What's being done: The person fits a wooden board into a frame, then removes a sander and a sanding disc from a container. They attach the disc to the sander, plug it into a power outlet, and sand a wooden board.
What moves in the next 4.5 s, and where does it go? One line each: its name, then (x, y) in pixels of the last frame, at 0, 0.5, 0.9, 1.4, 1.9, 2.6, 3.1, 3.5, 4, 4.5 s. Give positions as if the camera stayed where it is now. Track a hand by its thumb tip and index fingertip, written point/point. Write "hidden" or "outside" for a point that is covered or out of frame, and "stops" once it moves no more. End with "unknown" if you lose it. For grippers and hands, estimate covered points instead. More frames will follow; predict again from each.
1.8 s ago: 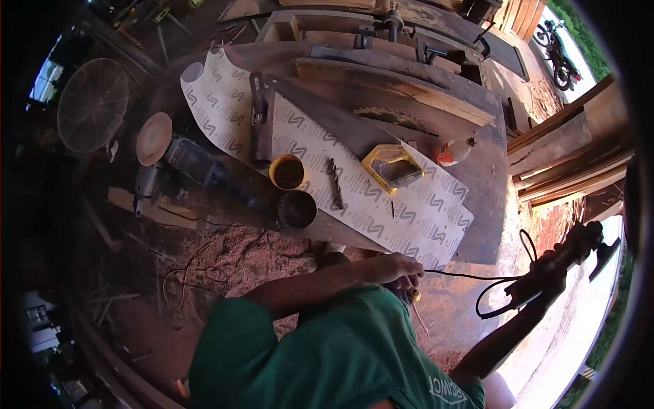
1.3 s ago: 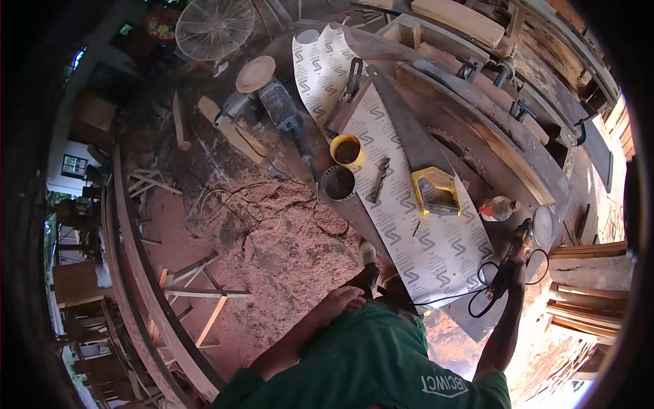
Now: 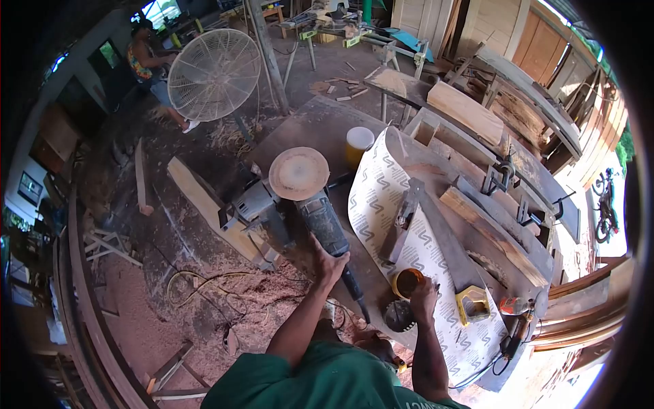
large dark disc sander: (320, 217) (320, 181) (323, 188) (325, 262) (298, 286) (245, 367) (234, 346) (249, 328) (259, 329) (259, 329)
open yellow cup: (408, 283) (436, 285) stops
black round container: (400, 315) (400, 315) (402, 314) (420, 313) stops
left hand: (346, 252)/(308, 233) (331, 224)/(306, 193) (323, 246)/(316, 248) (328, 320)/(317, 310) (329, 334)/(327, 339) (289, 402)/(291, 405) (277, 367)/(277, 368) (286, 356)/(285, 357) (319, 366)/(314, 368) (274, 257)/(267, 253)
right hand: (420, 282)/(422, 279) (444, 288)/(451, 285) (391, 324)/(398, 313) (405, 325)/(424, 307) (364, 291)/(342, 301) (288, 358)/(292, 345) (318, 274)/(325, 260) (326, 285)/(323, 266) (342, 271)/(342, 265) (325, 273)/(325, 265)

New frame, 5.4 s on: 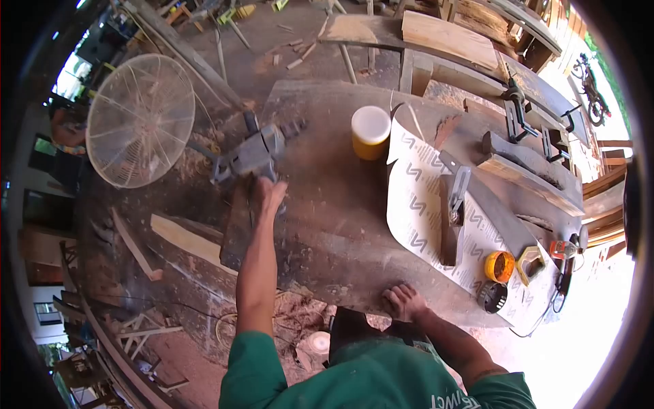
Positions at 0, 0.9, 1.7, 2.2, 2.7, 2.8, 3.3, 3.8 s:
left hand: (283, 185)/(275, 189) (395, 241)/(375, 228) (408, 190)/(403, 185) (408, 219)/(395, 232) (404, 260)/(404, 247) (393, 256)/(396, 243) (354, 236)/(354, 231) (387, 253)/(383, 249)
right hand: (387, 301)/(387, 295) (399, 306)/(400, 299) (504, 258)/(503, 252) (509, 260)/(508, 258) (408, 264)/(405, 265) (398, 256)/(392, 254) (436, 257)/(435, 256) (460, 264)/(464, 262)

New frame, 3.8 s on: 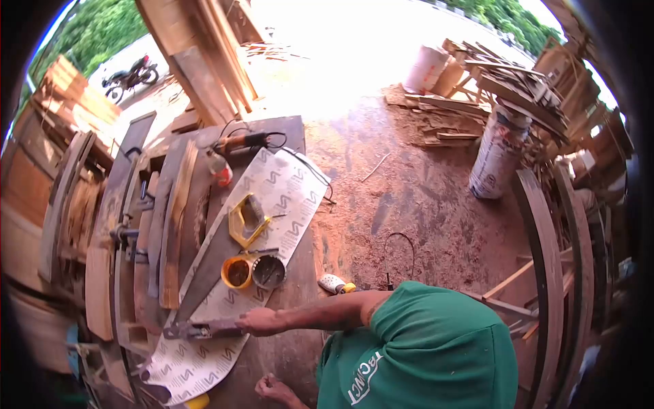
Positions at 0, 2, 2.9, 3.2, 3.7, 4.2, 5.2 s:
left hand: (267, 377)/(267, 378) (394, 397)/(396, 397) (448, 335)/(446, 334) (449, 304)/(450, 301) (441, 401)/(441, 398) outside outside
right hand: (245, 333)/(244, 327) (404, 249)/(397, 249) outside outside outside outside outside

